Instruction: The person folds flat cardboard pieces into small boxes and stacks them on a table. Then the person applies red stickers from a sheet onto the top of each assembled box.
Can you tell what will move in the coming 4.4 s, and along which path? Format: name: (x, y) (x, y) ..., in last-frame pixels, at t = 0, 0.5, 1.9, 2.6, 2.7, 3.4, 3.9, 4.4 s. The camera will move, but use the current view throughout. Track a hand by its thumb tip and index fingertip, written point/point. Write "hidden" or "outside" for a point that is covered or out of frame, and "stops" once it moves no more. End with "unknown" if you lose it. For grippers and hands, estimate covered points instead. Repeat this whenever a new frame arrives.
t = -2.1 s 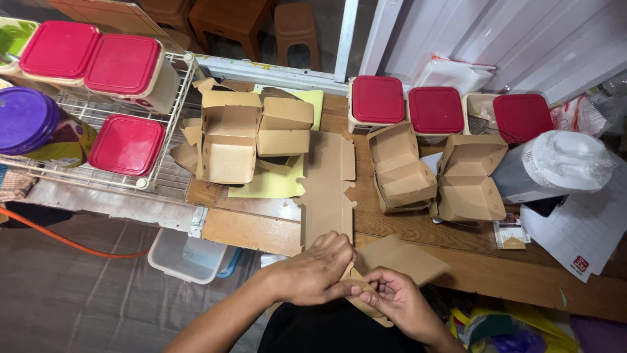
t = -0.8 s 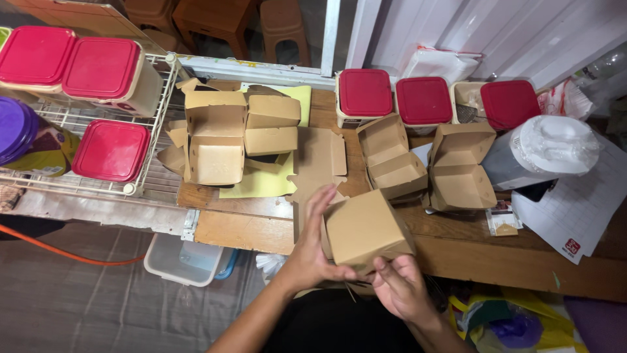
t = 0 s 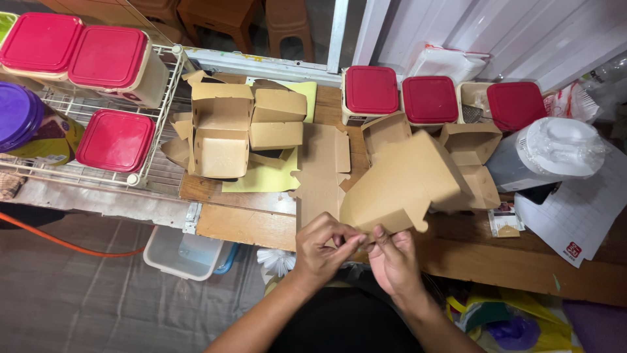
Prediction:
brown cardboard clamshell box: (404, 186) (390, 203) (357, 262) (379, 254) (385, 253) (400, 262) (390, 251) (388, 265)
left hand: (362, 237)/(354, 233) (351, 227)/(337, 195) (339, 290)/(344, 278) (370, 310)/(367, 229) (376, 311)/(370, 236) (381, 303)/(387, 214) (363, 270)/(350, 211) (348, 269)/(344, 223)
right hand: (379, 227)/(376, 215) (376, 234)/(364, 221) (358, 278)/(350, 283) (387, 262)/(373, 251) (405, 268)/(379, 245) (424, 258)/(387, 239) (395, 244)/(397, 234) (355, 283)/(352, 276)

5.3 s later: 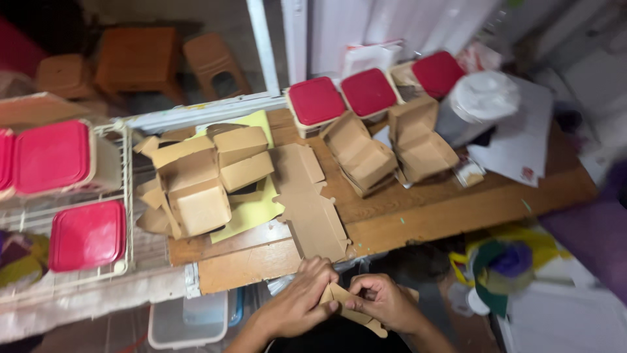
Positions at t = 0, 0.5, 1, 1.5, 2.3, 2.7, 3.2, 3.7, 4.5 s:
brown cardboard clamshell box: (359, 305) (335, 330) (389, 284) (411, 285) (324, 312) (407, 205) (408, 149) stops
brown cardboard clamshell box blank: (310, 200) (310, 200) (310, 200) (310, 200) (310, 200) (310, 200) (295, 205) (310, 217) (302, 213)
left hand: (337, 306)/(333, 282) (342, 334)/(337, 305) (364, 343)/(367, 332) (400, 337)/(394, 329) (291, 281)/(320, 274) (248, 281)/(275, 268) (291, 254)/(269, 244) (301, 267)/(300, 250) (293, 262)/(301, 266)
right hand: (345, 303)/(351, 304) (335, 339)/(336, 327) (393, 324)/(385, 308) (414, 328)/(406, 309) (314, 327)/(312, 310) (408, 207)/(412, 201) (401, 180)/(409, 163) (361, 233)/(351, 226) (336, 258)/(325, 265)

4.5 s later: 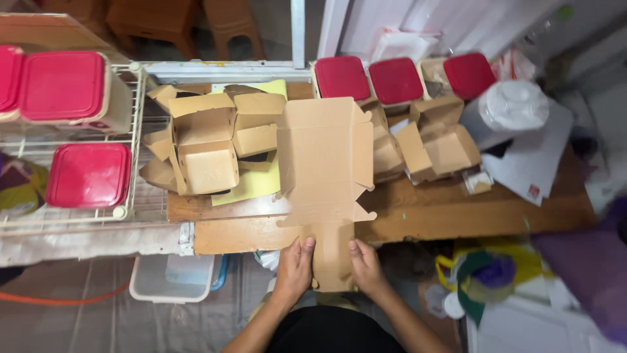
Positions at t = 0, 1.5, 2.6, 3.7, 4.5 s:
brown cardboard clamshell box blank: (325, 191) (385, 232) (380, 291) (283, 283) (363, 265)
left hand: (310, 237)/(316, 242) (303, 265)/(326, 248) (292, 279)/(289, 272) (280, 325)/(287, 300) (342, 310)/(344, 303)
right hand: (352, 241)/(338, 246) (344, 274)/(344, 255) (318, 285)/(319, 271) (295, 331)/(295, 321) (355, 299)/(344, 297)

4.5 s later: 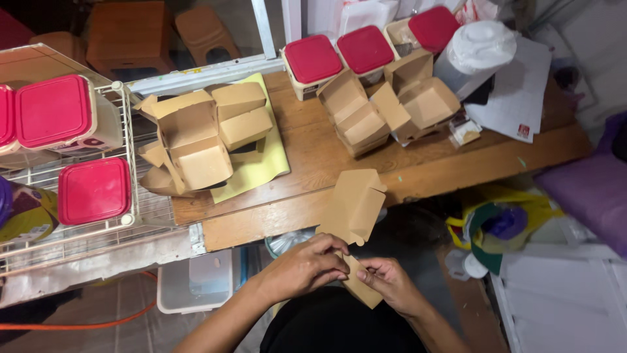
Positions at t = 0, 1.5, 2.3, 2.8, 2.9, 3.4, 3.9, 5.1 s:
brown cardboard clamshell box blank: (357, 233) (319, 276) (221, 262) (214, 257) (201, 261) (173, 272) (173, 288) (346, 207)
left hand: (343, 280)/(343, 273) (290, 305)/(280, 283) (217, 317)/(208, 293) (177, 303)/(165, 300) (169, 308)/(156, 307) (149, 325)/(136, 333) (145, 343)/(112, 276) (288, 269)/(275, 274)
right hand: (358, 273)/(348, 274) (305, 285)/(309, 287) (245, 257)/(242, 250) (234, 271)/(227, 259) (223, 275)/(215, 260) (205, 282)/(194, 265) (206, 322)/(194, 297) (314, 255)/(306, 238)

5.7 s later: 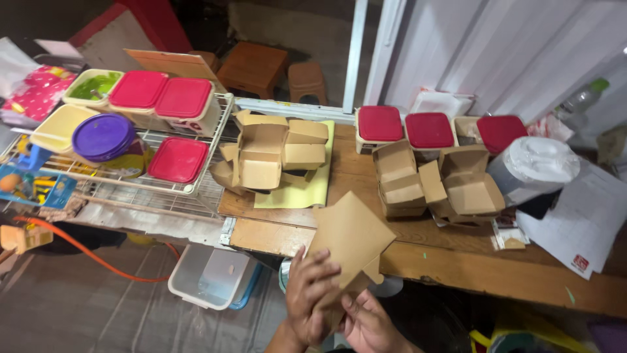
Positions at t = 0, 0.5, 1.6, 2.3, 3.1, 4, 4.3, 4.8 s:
brown cardboard clamshell box blank: (347, 250) (340, 284) (369, 317) (378, 306) (254, 272) (226, 269) (216, 301) (245, 292)
left hand: (324, 309)/(333, 280) (348, 326)/(328, 288) outside/(359, 347) outside/(366, 289) (158, 302)/(180, 244) (114, 254)/(135, 214) (132, 269)/(144, 251) (163, 277)/(168, 256)
right hand: (350, 295)/(334, 280) (360, 331)/(347, 305) (370, 342)/outside (380, 319)/(364, 304) (223, 273)/(226, 257) (148, 274)/(158, 274) (159, 281)/(164, 283) (190, 288)/(199, 292)

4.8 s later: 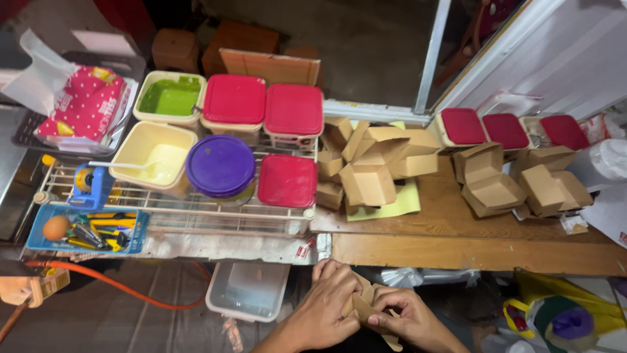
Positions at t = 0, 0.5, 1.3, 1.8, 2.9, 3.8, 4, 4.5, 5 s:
brown cardboard clamshell box blank: (370, 307) (480, 304) (469, 278) (468, 304) (467, 212) stops
pile of nested brown cardboard boxes: (372, 163) (372, 163) (372, 163) (372, 163) (372, 163) (389, 168) (395, 168) (476, 177) (618, 125)
left hand: (355, 317)/(354, 293) (503, 327)/(497, 299) (519, 311)/(512, 314) (528, 329)/(490, 279) (361, 274)/(349, 263) (375, 137)/(366, 153) (381, 140)/(373, 152) (458, 150)/(452, 164) (584, 110)/(564, 121)
right hand: (369, 321)/(374, 323) (472, 326)/(462, 317) (517, 306)/(502, 294) (523, 316)/(496, 301) (423, 197)/(466, 171) (450, 175)/(426, 167) (458, 180)/(430, 170) (555, 217)/(523, 192) outside

